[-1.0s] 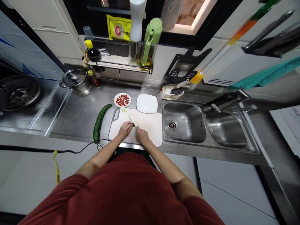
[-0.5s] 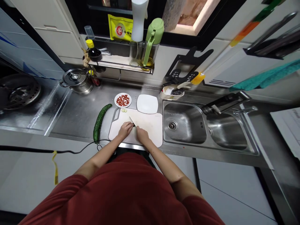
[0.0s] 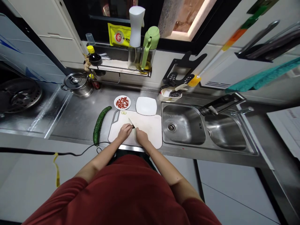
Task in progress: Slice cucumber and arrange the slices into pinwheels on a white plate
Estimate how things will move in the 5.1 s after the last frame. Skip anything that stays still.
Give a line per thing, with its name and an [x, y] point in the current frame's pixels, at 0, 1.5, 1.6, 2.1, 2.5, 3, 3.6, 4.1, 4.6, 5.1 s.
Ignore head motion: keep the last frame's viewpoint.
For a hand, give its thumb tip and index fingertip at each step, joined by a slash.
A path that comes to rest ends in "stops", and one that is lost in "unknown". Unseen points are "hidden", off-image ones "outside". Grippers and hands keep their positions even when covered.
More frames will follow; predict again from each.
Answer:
kitchen knife with black handle: [133, 126] [132, 124] [132, 124] [135, 127] [132, 124] [135, 128] [138, 131] [143, 129] [144, 129] [143, 132]
left hand: [132, 129]/[134, 127] [132, 129]/[134, 127] [132, 128]/[134, 127] [132, 128]/[134, 127] [132, 128]/[134, 127] [132, 128]/[134, 127] [131, 128]/[134, 127] [131, 128]/[133, 126] [126, 119]/[126, 117] [136, 125]/[134, 125]
right hand: [139, 134]/[137, 131] [138, 132]/[135, 129] [138, 132]/[136, 129] [141, 136]/[138, 134] [138, 132]/[135, 129] [141, 136]/[138, 134] [143, 139]/[141, 136] [148, 133]/[145, 129] [150, 132]/[147, 126] [148, 135]/[143, 129]

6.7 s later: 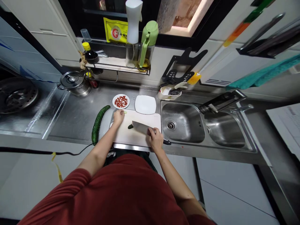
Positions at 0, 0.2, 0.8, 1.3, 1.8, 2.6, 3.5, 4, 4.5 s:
kitchen knife with black handle: [145, 129] [149, 124] [138, 127] [135, 128] [135, 128] [134, 127] [133, 126] stops
left hand: [123, 114]/[124, 112] [123, 118]/[123, 116] [131, 128]/[132, 126] stops
right hand: [152, 135]/[149, 128] [152, 132]/[150, 127] [141, 133]/[140, 132] [139, 134]/[138, 133] [140, 135]/[138, 134] [140, 135]/[137, 133] [140, 135]/[137, 133] [138, 132]/[135, 130] [138, 133]/[136, 131]

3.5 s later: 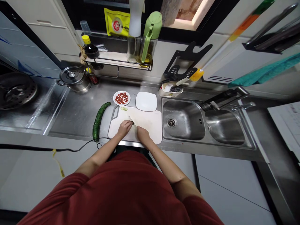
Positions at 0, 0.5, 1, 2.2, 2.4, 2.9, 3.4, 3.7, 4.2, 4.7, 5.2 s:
kitchen knife with black handle: [134, 123] [132, 120] [133, 121] [132, 120] [131, 120] [136, 125] [132, 121] [132, 121] [136, 125] [138, 129] [139, 128]
right hand: [141, 132]/[138, 130] [139, 129]/[136, 127] [139, 130]/[136, 128] [137, 127]/[135, 126] [137, 126]/[134, 125] [142, 133]/[139, 132] [137, 128]/[135, 126] [137, 127]/[135, 126] [142, 134]/[139, 132] [143, 138]/[141, 135] [144, 135]/[143, 134]

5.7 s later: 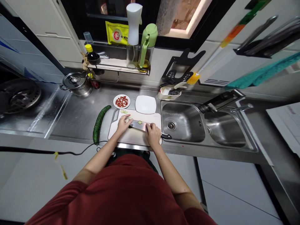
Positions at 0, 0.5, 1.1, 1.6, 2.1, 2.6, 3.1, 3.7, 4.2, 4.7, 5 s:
kitchen knife with black handle: [144, 127] [143, 129] [144, 129] [144, 129] [145, 129] [145, 123] [138, 125] [134, 126] [134, 125] [132, 124] [131, 123]
thin cucumber slice: [140, 122] [138, 123] [128, 113] stops
left hand: [132, 120]/[130, 116] [138, 124]/[136, 123] [128, 114]/[127, 114] [127, 114]/[127, 112] [127, 113]/[127, 112] [128, 123]/[129, 120] [131, 126]/[132, 125] stops
right hand: [149, 129]/[147, 125] [148, 132]/[145, 126] [150, 133]/[147, 128] [150, 134]/[148, 128] [150, 134]/[148, 128] [147, 129]/[146, 129] [142, 131]/[141, 130] [139, 133]/[138, 132] [140, 134]/[137, 132] [139, 132]/[136, 130] [137, 130]/[134, 128]

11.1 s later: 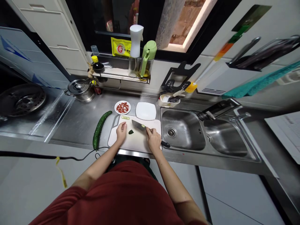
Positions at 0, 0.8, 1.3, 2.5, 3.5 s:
kitchen knife with black handle: [144, 130] [147, 136] [148, 136] [149, 130] [137, 132]
thin cucumber slice: [143, 126] [139, 129] [130, 119] stops
left hand: [127, 125]/[127, 123] [138, 129]/[138, 128] [129, 120]/[129, 119] [128, 128]/[129, 127] [130, 133]/[132, 131]
right hand: [150, 134]/[147, 128] [151, 138]/[149, 133] [155, 142]/[153, 135] [149, 136]/[148, 136] [142, 139]/[141, 137]

